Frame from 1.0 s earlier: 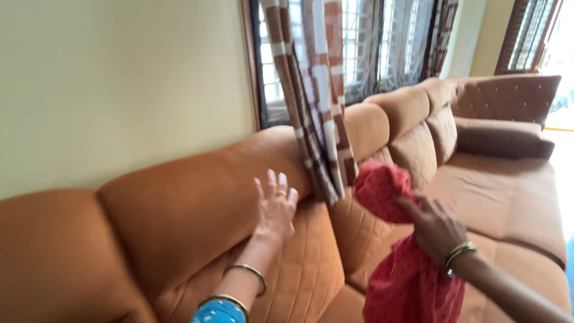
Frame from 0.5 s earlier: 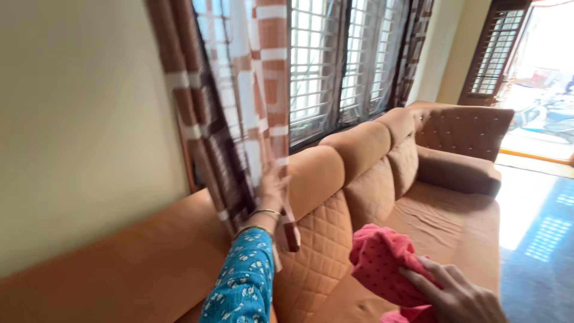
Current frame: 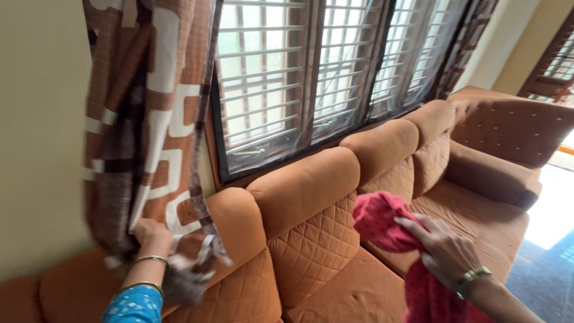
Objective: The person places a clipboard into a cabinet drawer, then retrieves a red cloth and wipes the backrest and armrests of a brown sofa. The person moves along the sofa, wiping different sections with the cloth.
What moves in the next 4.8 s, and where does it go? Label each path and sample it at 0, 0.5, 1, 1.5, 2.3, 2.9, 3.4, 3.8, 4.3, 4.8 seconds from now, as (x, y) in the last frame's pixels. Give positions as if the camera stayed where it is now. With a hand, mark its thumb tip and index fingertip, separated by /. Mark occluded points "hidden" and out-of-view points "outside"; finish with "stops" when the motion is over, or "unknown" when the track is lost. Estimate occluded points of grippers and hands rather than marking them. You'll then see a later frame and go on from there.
red cloth: (399, 235) (287, 192) (264, 204) (323, 202) (352, 201) (302, 243) (294, 189) (319, 250) (356, 194) (350, 204)
brown and white patterned curtain: (152, 135) (173, 128) (171, 137) (173, 144) (190, 170) (189, 188) (181, 200) (187, 197) (193, 186) (229, 198)
left hand: (173, 228)/(176, 223) (239, 210)/(219, 186) (227, 206)/(206, 192) (235, 214)/(221, 204) (232, 218)/(219, 211) (232, 218)/(219, 208) (235, 217)/(224, 204) (237, 217)/(226, 204) (248, 204)/(233, 195) (302, 231)/(276, 195)
right hand: (427, 248)/(400, 219) (296, 188)/(280, 170) (263, 224)/(247, 200) (324, 180)/(313, 166) (348, 173)/(340, 162) (306, 259)/(290, 253) (295, 199)/(278, 178) (313, 263)/(302, 266) (348, 198)/(342, 176) (354, 188)/(341, 174)

